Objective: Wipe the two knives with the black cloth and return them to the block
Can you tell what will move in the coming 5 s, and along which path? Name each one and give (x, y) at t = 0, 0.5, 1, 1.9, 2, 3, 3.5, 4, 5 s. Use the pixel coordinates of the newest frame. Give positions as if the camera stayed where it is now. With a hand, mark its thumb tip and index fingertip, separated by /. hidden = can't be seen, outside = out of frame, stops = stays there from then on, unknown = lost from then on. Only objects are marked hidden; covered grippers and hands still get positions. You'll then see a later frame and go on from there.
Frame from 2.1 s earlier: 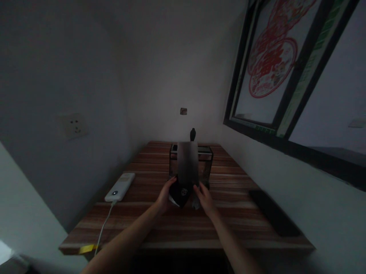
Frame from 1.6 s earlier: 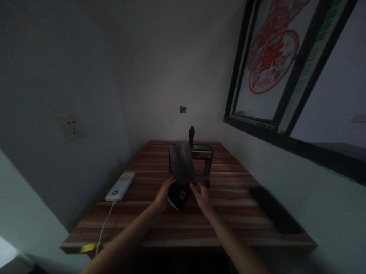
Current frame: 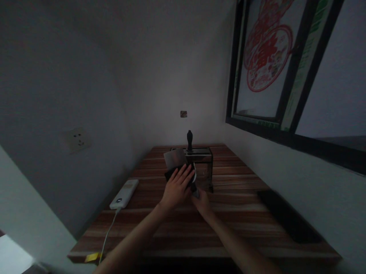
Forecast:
steel cleaver: (179, 164) (186, 175) (180, 161) (181, 170) (180, 169) (187, 175) (181, 169) (182, 172) (187, 177)
black cloth: (181, 174) (174, 151) (181, 171) (186, 185) (184, 183) (173, 153) (187, 185) (190, 190) (176, 160)
left hand: (189, 186)/(196, 171) (185, 160)/(189, 146) (191, 182)/(197, 168) (195, 197)/(200, 183) (194, 194)/(199, 180) (185, 160)/(187, 148) (196, 196)/(202, 184) (199, 202)/(205, 190) (186, 169)/(190, 157)

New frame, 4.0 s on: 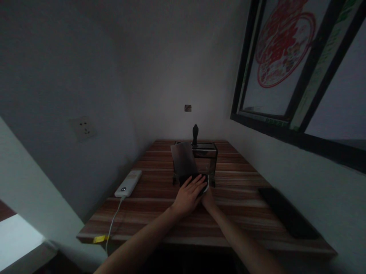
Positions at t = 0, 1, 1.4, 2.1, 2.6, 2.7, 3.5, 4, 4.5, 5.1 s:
steel cleaver: (185, 165) (190, 170) (188, 168) (185, 162) (184, 165) (184, 165) (190, 170) (187, 169) (184, 156) (186, 164)
black cloth: (194, 183) (181, 153) (177, 145) (190, 176) (192, 183) (191, 182) (181, 152) (177, 146) (187, 167) (192, 182)
left hand: (202, 195)/(208, 184) (191, 163)/(195, 151) (189, 151)/(191, 139) (199, 190)/(205, 176) (198, 194)/(205, 183) (197, 193)/(205, 182) (189, 163)/(195, 150) (188, 155)/(192, 143) (195, 179)/(201, 167) (198, 195)/(206, 184)
right hand: (197, 185)/(195, 179) (192, 186)/(191, 182) (192, 185)/(192, 185) (195, 186)/(193, 183) (196, 185)/(193, 180) (195, 185)/(193, 179) (192, 184)/(191, 182) (193, 186)/(193, 186) (195, 186)/(193, 183) (197, 185)/(195, 181)

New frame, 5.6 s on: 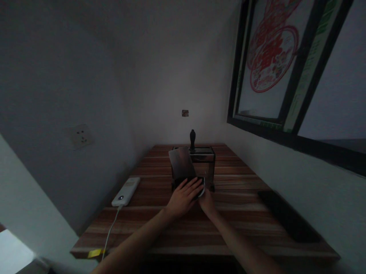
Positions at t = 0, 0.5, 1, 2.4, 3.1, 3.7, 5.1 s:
steel cleaver: (183, 169) (191, 177) (186, 173) (184, 170) (179, 155) (186, 174) (184, 170)
black cloth: (189, 186) (180, 163) (174, 150) (191, 188) (181, 167) hidden (191, 187)
left hand: (196, 199)/(204, 187) (190, 173)/(195, 161) (185, 157)/(188, 145) (199, 201)/(206, 189) (191, 178)/(196, 166) unknown

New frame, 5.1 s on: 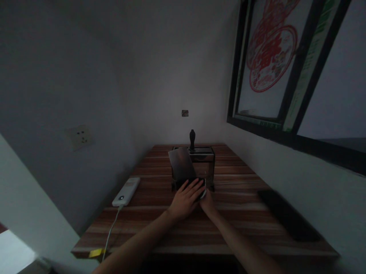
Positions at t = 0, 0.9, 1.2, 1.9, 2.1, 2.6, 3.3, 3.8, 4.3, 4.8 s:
steel cleaver: (184, 170) (188, 175) (186, 173) (182, 161) (184, 169) (185, 169) (184, 168) (184, 165) (188, 175) (188, 175)
black cloth: (191, 187) (178, 158) (175, 150) (186, 174) (191, 186) (192, 188) (190, 183) (188, 180) (178, 156) (177, 155)
left hand: (199, 201)/(206, 188) (189, 167)/(192, 154) (186, 157)/(189, 144) (196, 186)/(200, 172) (199, 197)/(205, 184) (200, 200)/(206, 187) (200, 196)/(205, 183) (198, 192)/(203, 179) (188, 165)/(193, 153) (188, 166)/(192, 153)

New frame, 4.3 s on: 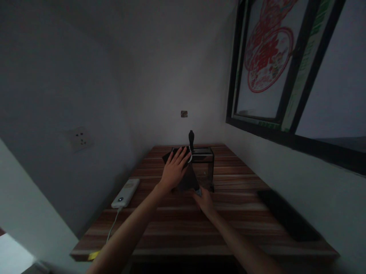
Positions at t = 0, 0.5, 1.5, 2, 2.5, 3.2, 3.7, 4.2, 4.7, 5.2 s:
steel cleaver: (188, 176) (187, 175) (185, 170) (184, 166) (190, 179) (190, 179) (184, 166) (183, 167) (183, 167) (191, 180)
black cloth: (177, 157) (176, 156) (191, 189) (189, 180) (181, 159) (179, 160) (189, 182) (191, 189) (188, 182) (180, 162)
left hand: (188, 166)/(192, 153) (187, 166)/(191, 154) (199, 202)/(206, 190) (198, 192)/(203, 180) (190, 168)/(195, 157) (190, 169)/(194, 157) (197, 193)/(203, 180) (199, 201)/(205, 189) (197, 194)/(202, 181) (190, 171)/(195, 159)

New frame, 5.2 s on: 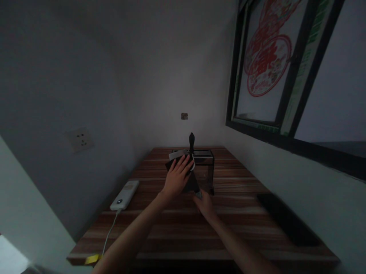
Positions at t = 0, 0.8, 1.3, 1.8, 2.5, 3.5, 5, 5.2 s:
steel cleaver: (190, 183) (192, 183) (185, 172) (184, 171) (186, 177) (183, 171) (187, 177) (185, 176)
black cloth: (180, 164) (181, 164) (191, 191) (190, 189) (175, 160) (188, 189) (176, 158) (174, 155)
left hand: (190, 174)/(195, 162) (191, 173)/(195, 161) (198, 203)/(205, 190) (198, 201)/(204, 189) (185, 169)/(190, 157) (194, 201)/(201, 189) (185, 167)/(191, 155) (183, 163)/(188, 151)

